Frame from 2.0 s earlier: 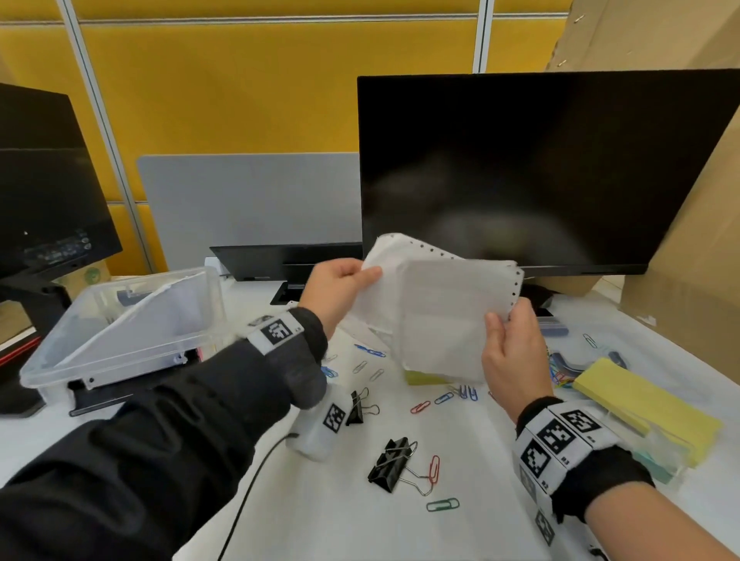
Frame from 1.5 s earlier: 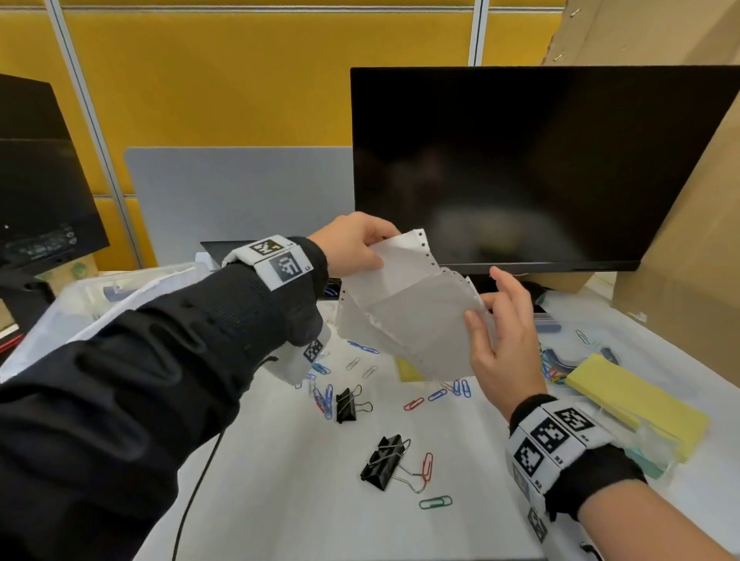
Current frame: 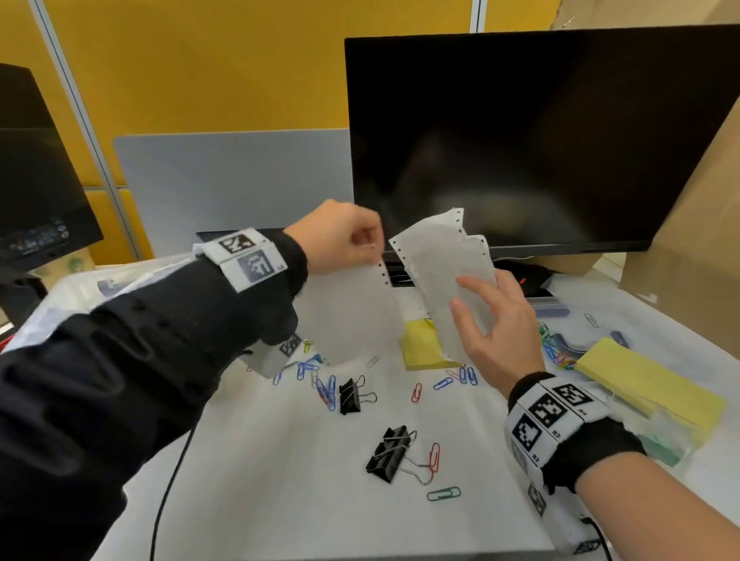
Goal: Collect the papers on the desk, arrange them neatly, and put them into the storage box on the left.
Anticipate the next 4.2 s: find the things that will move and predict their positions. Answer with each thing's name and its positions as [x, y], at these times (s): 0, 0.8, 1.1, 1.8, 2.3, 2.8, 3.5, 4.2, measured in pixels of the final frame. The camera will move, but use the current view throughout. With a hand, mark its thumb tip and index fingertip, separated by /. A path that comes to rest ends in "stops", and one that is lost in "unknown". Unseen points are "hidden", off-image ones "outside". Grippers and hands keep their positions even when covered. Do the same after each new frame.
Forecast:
stack of white perforated papers: [445, 278] [467, 296] [475, 293] [429, 289] [424, 303] [432, 323] [433, 330] [429, 332]
left hand: [377, 249]/[378, 248] [403, 348]/[398, 328] [383, 348]/[378, 339] [352, 244]/[354, 231] [380, 252]/[349, 238] [408, 249]/[413, 264] [421, 253]/[418, 256] [406, 266]/[415, 273]
right hand: [452, 298]/[455, 276] [496, 308]/[472, 287] [499, 305]/[487, 276] [487, 311]/[517, 242] [466, 290]/[485, 251] [453, 328]/[478, 279] [455, 341]/[474, 308] [461, 317]/[469, 298]

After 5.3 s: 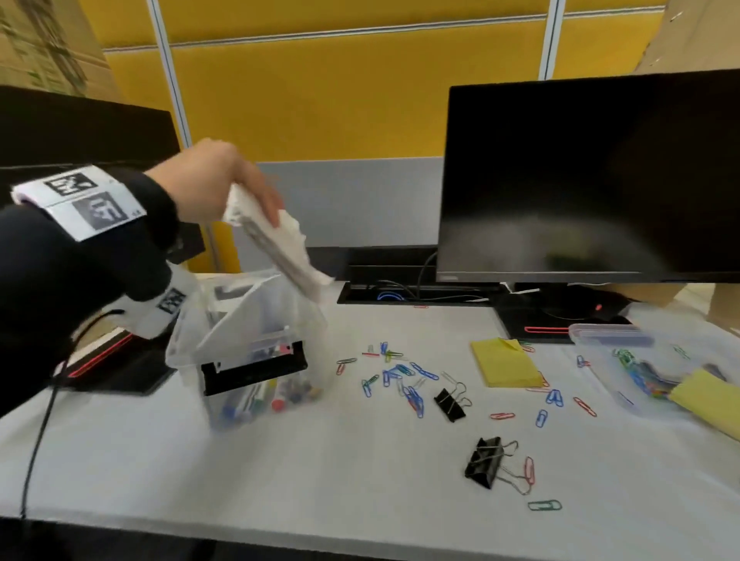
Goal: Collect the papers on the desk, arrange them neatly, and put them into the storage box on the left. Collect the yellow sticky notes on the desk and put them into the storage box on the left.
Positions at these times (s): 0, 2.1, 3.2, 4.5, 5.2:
square yellow sticky note pad: [506, 362] [506, 362] [514, 365] [481, 322] [523, 334]
long yellow sticky note pad: [709, 401] [709, 401] [695, 378] [562, 375] [569, 386]

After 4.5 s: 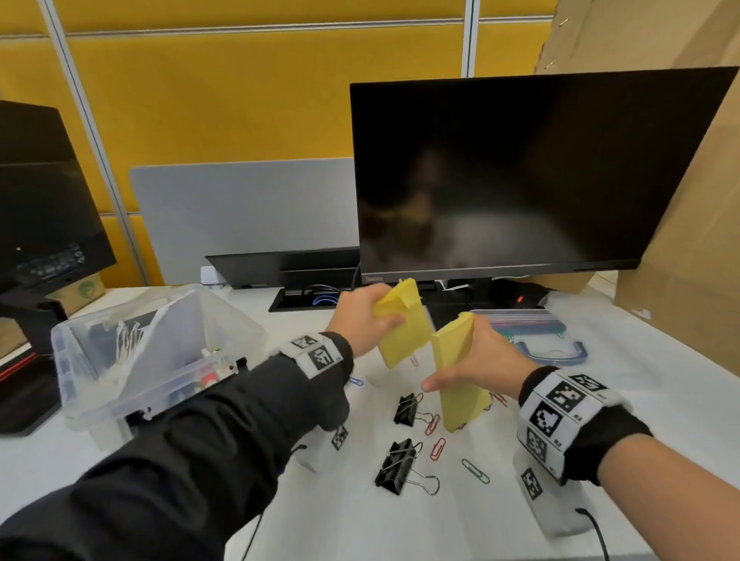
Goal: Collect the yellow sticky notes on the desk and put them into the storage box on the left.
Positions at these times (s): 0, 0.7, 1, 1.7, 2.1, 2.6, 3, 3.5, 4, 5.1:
square yellow sticky note pad: [404, 322] [437, 332] [447, 356] [411, 315] [406, 307] [392, 336] hidden hidden hidden hidden
long yellow sticky note pad: [459, 372] [460, 383] [467, 390] [397, 370] [406, 360] [392, 371] hidden hidden hidden hidden
left hand: [405, 311]/[401, 296] [434, 300]/[437, 297] [442, 328]/[442, 328] [390, 296]/[387, 299] [378, 291]/[378, 291] [399, 322]/[380, 289] unknown
right hand: [420, 386]/[453, 329] [427, 342]/[441, 317] [436, 312]/[437, 322] [443, 308]/[410, 322] [447, 296]/[407, 306] [389, 361]/[381, 321] unknown

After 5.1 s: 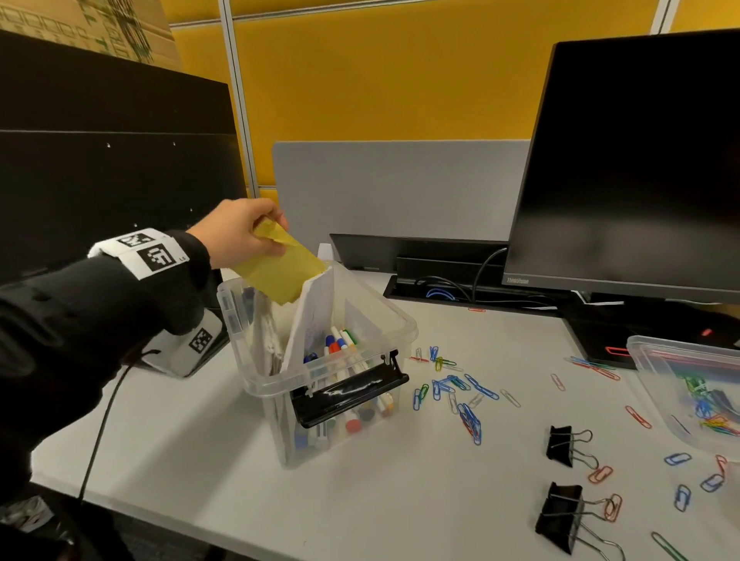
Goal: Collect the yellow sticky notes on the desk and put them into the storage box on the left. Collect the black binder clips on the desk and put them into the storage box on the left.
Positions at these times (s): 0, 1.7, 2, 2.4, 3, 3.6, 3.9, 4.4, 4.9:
large black binder clip: [560, 516] [560, 516] [558, 515] [569, 447] [565, 438] [552, 427] [534, 414] [544, 398] [522, 363]
small black binder clip: [561, 445] [561, 445] [561, 445] hidden hidden hidden hidden hidden [546, 408]

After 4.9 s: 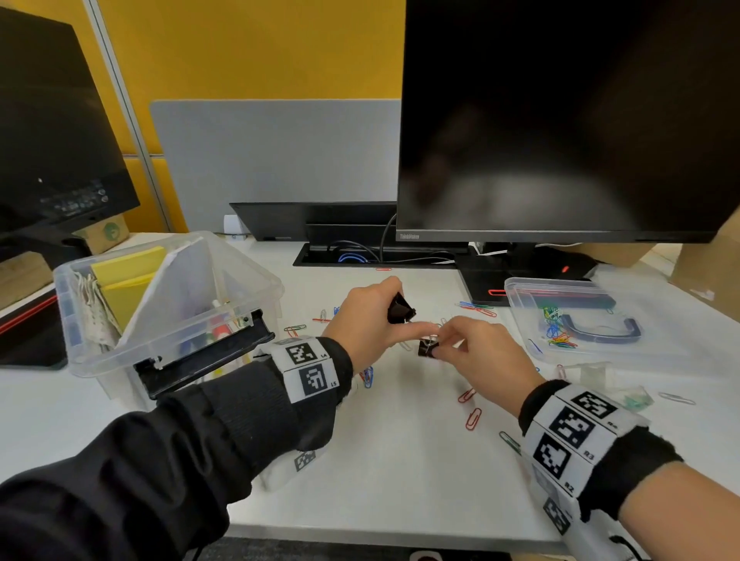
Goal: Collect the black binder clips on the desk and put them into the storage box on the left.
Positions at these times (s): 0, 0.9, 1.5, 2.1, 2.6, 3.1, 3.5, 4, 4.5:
large black binder clip: [400, 309] [402, 339] [383, 348] [387, 347] [391, 350] [396, 353] [398, 351] [398, 341] [389, 364]
small black binder clip: [428, 347] [432, 337] [401, 305] [416, 322] [425, 296] [428, 301] [433, 296] [462, 308] [456, 334]
left hand: [440, 326]/[404, 309] [437, 355]/[437, 327] [399, 313]/[398, 324] [393, 303]/[407, 309] [389, 313]/[407, 319] [395, 313]/[410, 328] [395, 308]/[409, 320] [400, 337]/[408, 323] [406, 351]/[405, 348]
right hand: [433, 343]/[432, 335] [440, 317]/[428, 318] [424, 314]/[411, 315] [417, 330]/[396, 295] [421, 303]/[416, 291] [425, 307]/[418, 311] [421, 305]/[422, 285] [445, 306]/[456, 294] [439, 325]/[437, 327]

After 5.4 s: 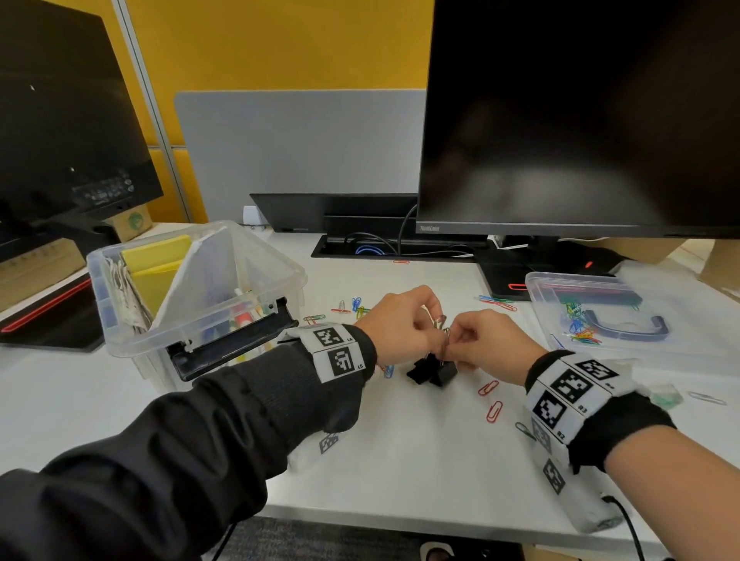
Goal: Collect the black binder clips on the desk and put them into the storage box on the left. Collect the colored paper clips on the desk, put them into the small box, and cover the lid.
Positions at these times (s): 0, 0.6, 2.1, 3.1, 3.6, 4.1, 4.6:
bunch of colored paper clips: hidden hidden [373, 335] [373, 335] [384, 334] [396, 333] [403, 344]
small clear plastic box: [622, 382] [622, 382] [622, 382] [622, 382] [622, 382] [594, 375] [568, 368]

